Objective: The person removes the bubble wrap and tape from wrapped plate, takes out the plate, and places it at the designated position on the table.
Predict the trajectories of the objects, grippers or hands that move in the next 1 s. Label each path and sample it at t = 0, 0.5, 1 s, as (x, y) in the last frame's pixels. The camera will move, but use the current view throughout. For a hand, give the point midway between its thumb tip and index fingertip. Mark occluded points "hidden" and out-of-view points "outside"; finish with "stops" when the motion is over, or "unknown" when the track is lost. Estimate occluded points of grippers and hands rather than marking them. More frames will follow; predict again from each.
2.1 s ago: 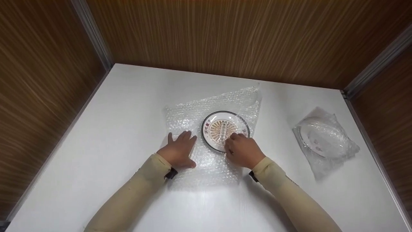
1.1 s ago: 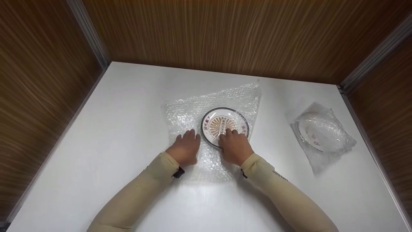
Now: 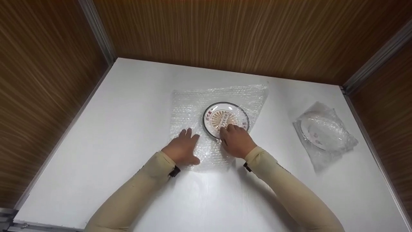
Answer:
right hand: (228, 136) (225, 133) (219, 128)

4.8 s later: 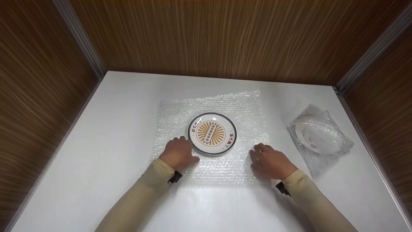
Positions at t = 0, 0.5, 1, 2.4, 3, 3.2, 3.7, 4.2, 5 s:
white plate with orange sunburst: (212, 133) (213, 133) (212, 133) (137, 99) stops
left hand: (196, 153) (193, 135) (197, 129) (124, 105) (124, 104) (125, 104) (126, 105) (128, 105) (135, 105)

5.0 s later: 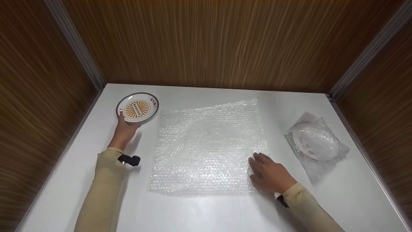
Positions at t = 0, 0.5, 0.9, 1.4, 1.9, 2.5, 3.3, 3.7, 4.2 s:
clear bubble wrap sheet: (209, 148) (209, 148) (207, 156) (172, 174) (161, 172) (146, 170) stops
left hand: (135, 115) (166, 143) (155, 156) (115, 164) unknown
right hand: (254, 165) (254, 166) (252, 173) (235, 180) (219, 178) (201, 177) (241, 151) (295, 128) (311, 134)

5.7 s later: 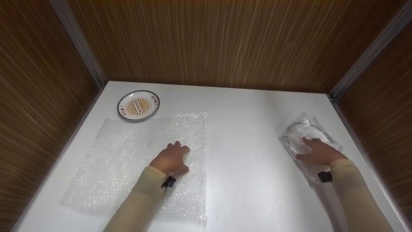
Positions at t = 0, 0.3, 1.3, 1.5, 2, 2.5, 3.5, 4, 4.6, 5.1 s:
white plate with dark rim: (310, 142) (305, 142) (273, 146) (267, 145) (249, 145) (242, 146) stops
taped bubble wrap sheet: (310, 146) (305, 146) (273, 149) (267, 149) (250, 148) (243, 149) stops
left hand: (190, 159) (189, 160) (191, 160) (191, 160) (190, 160) (191, 159) (194, 155) (229, 148) (253, 149) (252, 150)
right hand: (301, 145) (297, 147) (267, 155) (261, 156) (243, 158) (239, 155) (264, 149) (263, 151) (265, 150) (261, 154)

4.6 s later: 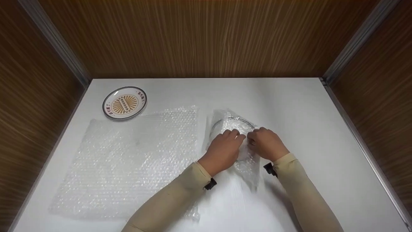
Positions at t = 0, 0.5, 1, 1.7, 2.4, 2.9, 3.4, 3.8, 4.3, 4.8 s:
left hand: (243, 141) (242, 143) (241, 144) (242, 147) (240, 149) (239, 146) (234, 136) (224, 119) (209, 114) (207, 109)
right hand: (255, 142) (251, 146) (249, 151) (251, 152) (249, 154) (246, 152) (243, 152) (235, 162) (231, 164) (233, 166)

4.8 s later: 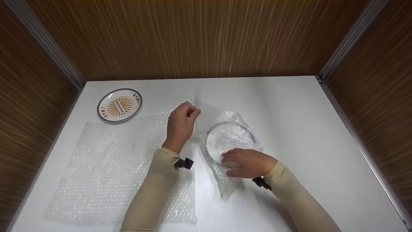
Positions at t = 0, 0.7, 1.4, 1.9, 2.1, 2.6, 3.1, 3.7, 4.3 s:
left hand: (201, 110) (218, 133) (217, 143) stops
right hand: (229, 167) (229, 170) (228, 167) (228, 162) (230, 156) (229, 156) (228, 161) (229, 162) (234, 155)

